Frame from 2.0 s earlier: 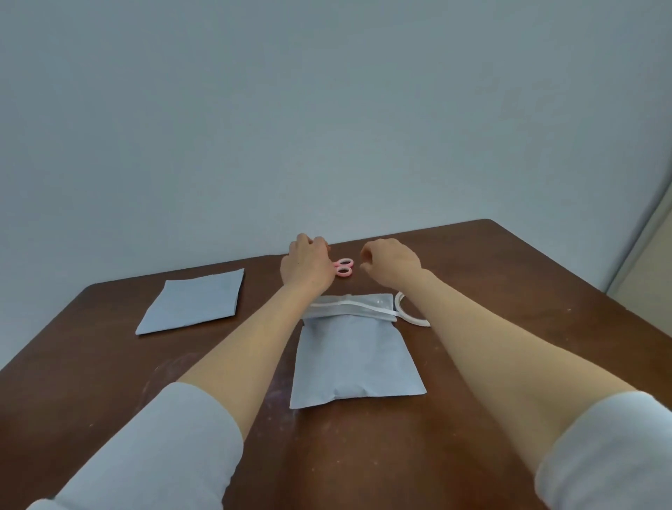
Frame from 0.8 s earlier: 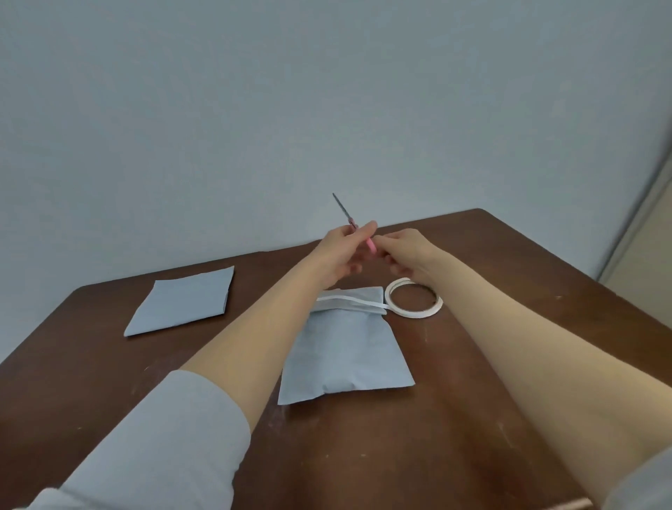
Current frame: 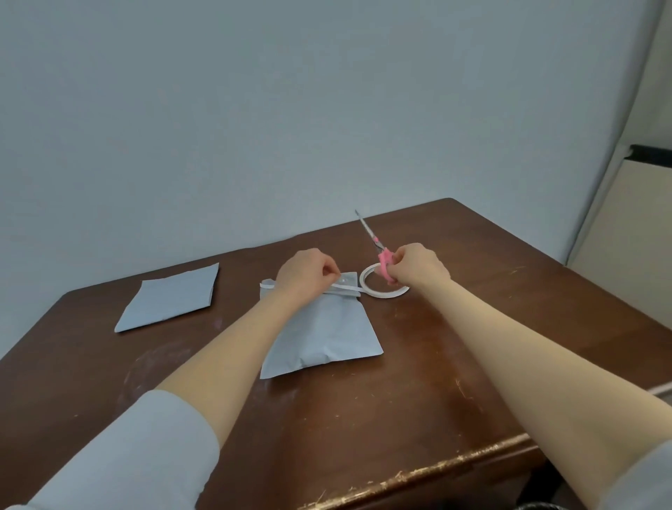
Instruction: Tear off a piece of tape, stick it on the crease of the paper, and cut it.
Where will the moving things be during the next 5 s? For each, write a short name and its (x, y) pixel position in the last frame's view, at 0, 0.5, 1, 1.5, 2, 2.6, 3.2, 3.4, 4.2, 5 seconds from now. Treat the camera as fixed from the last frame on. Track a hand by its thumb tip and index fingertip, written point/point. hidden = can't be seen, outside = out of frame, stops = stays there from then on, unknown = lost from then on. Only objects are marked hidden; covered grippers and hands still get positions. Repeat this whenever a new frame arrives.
pink-handled scissors: (378, 244) (420, 235) (413, 251) (393, 284) (375, 284) (365, 281) (362, 281) (362, 281) (369, 275) (375, 276)
white tape roll: (383, 281) (403, 275) (371, 260) (358, 241) (353, 236) (352, 236) (351, 234) (352, 234) (357, 225) (359, 231)
left hand: (334, 271)/(339, 274) (417, 289)/(398, 282) (375, 255)/(370, 256) (359, 236)/(355, 235) (352, 229)/(346, 229) (351, 228)/(346, 229) (350, 227)/(344, 227) (350, 226)/(345, 227) (349, 219)/(347, 220) (354, 232)/(353, 226)
right hand: (385, 264)/(392, 275) (407, 248)/(411, 262) (413, 267)/(414, 275) (404, 301)/(417, 303) (380, 302)/(394, 307) (371, 297)/(384, 304) (369, 298)/(382, 305) (368, 297)/(382, 304) (368, 292)/(383, 302) (377, 289)/(390, 297)

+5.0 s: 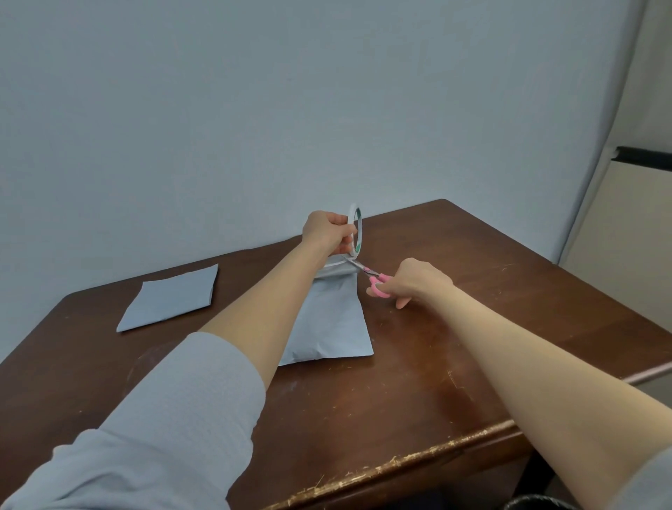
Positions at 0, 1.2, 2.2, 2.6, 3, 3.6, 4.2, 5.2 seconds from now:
pink-handled scissors: (371, 273) (374, 270) (381, 284) (377, 290) (377, 290) (377, 290) (377, 290) (385, 298)
white tape roll: (355, 230) (360, 216) (386, 245) (384, 246) (385, 238) (388, 243) hidden hidden
left hand: (351, 232)/(349, 226) (348, 221)/(348, 214) (378, 250)/(379, 239) (372, 251)/(376, 241) (367, 246)/(374, 241) (345, 274)/(340, 266) (342, 273)/(329, 264) (345, 280)/(336, 270)
right hand: (373, 286)/(386, 294) (377, 286)/(398, 291) (385, 295)/(395, 295) (377, 276)/(388, 278) (365, 263)/(364, 267) (372, 260)/(373, 258) (368, 262)/(371, 257) (373, 289)/(371, 283)

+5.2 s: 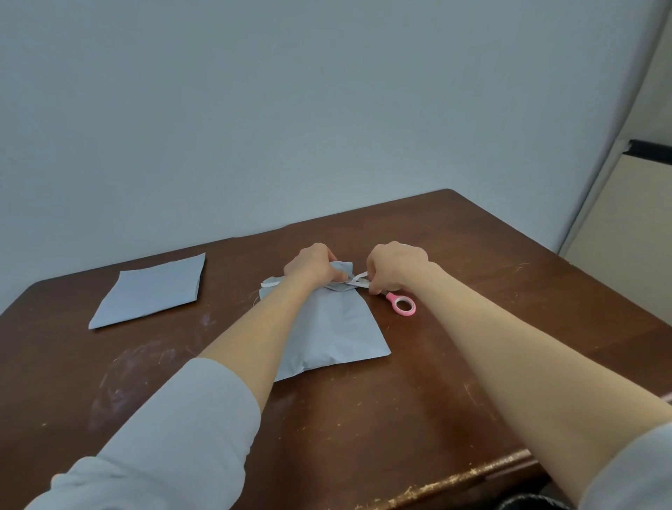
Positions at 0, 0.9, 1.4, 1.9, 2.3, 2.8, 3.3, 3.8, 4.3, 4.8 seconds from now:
pink-handled scissors: (391, 297) (373, 281) (375, 279) (380, 287) (394, 287) stops
left hand: (346, 276)/(337, 264) (348, 275)/(338, 264) (347, 275)/(338, 264) (348, 273)/(339, 263) (344, 271)/(338, 260) (342, 272)/(338, 252) (365, 262)/(357, 267) (352, 260)/(356, 268) (352, 262)/(355, 266) (346, 255)/(357, 263)
right hand: (378, 287)/(376, 280) (389, 277)/(375, 274) (389, 272)/(366, 273) (390, 282)/(371, 283) (381, 274)/(375, 275) (370, 268)/(359, 268) (379, 268)/(369, 272) (369, 272)/(374, 281) (383, 274)/(386, 280) (362, 255)/(355, 250)

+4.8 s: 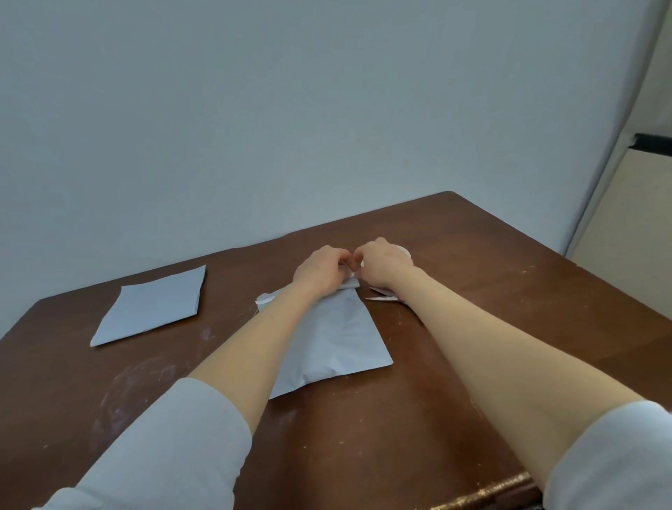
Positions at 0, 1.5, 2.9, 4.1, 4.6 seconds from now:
pink-handled scissors: (388, 298) (388, 298) (408, 312) (377, 253) (427, 244)
left hand: (345, 265)/(356, 272) (342, 282)/(336, 273) (331, 266)/(342, 267) (374, 242)/(378, 246) (394, 271)/(391, 262)
right hand: (361, 263)/(353, 258) (356, 277)/(354, 280) (401, 306)/(422, 293) (366, 273)/(375, 279) (406, 256)/(408, 263)

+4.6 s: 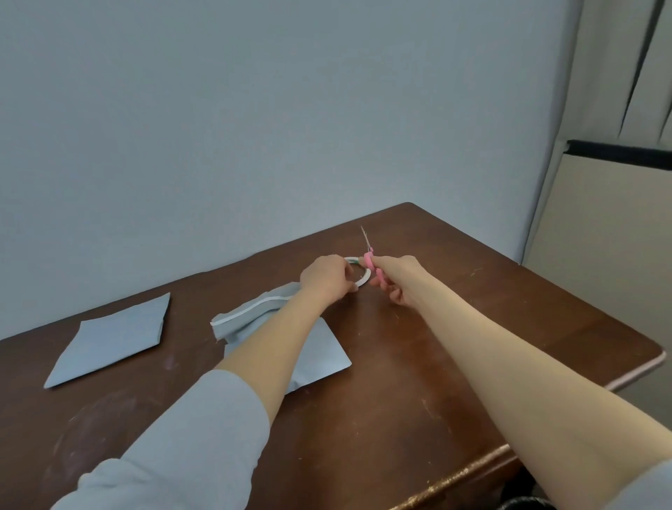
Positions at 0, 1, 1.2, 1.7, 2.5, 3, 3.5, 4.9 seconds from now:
pink-handled scissors: (371, 257) (324, 297) (316, 293) (310, 289) (313, 289) (321, 276) (350, 264) (353, 240)
white tape roll: (355, 272) (306, 241) (303, 239) (303, 239) (308, 236) (299, 217) (307, 223) (330, 249)
grey paper bag with folded top: (307, 345) (285, 346) (285, 345) (283, 347) (283, 345) (289, 347) stops
left hand: (355, 283)/(352, 275) (305, 236)/(302, 235) (302, 235)/(300, 233) (301, 234)/(301, 233) (304, 231)/(305, 231) (293, 216)/(295, 214) (301, 234)/(303, 231) (321, 262)/(330, 259)
right hand: (363, 268)/(366, 274) (324, 314)/(338, 314) (319, 308)/(331, 311) (312, 306)/(326, 302) (316, 297)/(326, 302) (320, 294)/(333, 305) (354, 278)/(354, 283) (360, 248)/(361, 245)

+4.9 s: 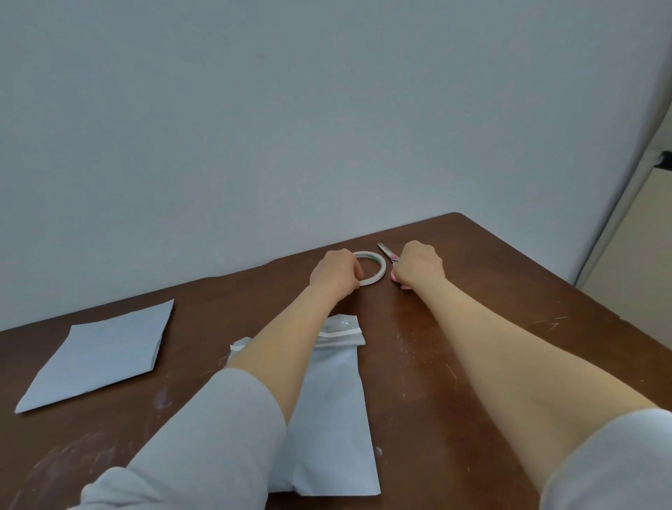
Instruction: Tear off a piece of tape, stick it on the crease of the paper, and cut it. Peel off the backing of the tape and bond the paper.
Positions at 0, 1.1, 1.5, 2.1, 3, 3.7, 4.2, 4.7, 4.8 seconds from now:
pink-handled scissors: (394, 258) (396, 274) stops
white tape roll: (365, 268) (352, 284) stops
grey paper bag with folded top: (326, 412) (295, 417) (292, 410) (297, 407) (293, 414) stops
left hand: (352, 281)/(363, 278) (282, 363)/(266, 316) (226, 335)/(198, 327) (242, 345)/(217, 346) (239, 327)/(227, 332) (273, 326)/(245, 324) (231, 346)/(230, 329) (248, 333)/(239, 338) (248, 341)/(236, 346)
right hand: (400, 267)/(402, 263) (337, 312)/(339, 327) (304, 310)/(322, 331) (315, 327)/(321, 314) (305, 302)/(310, 285) (305, 320)/(348, 322) (348, 316)/(349, 306) (339, 320)/(345, 304) (338, 317)/(346, 303)

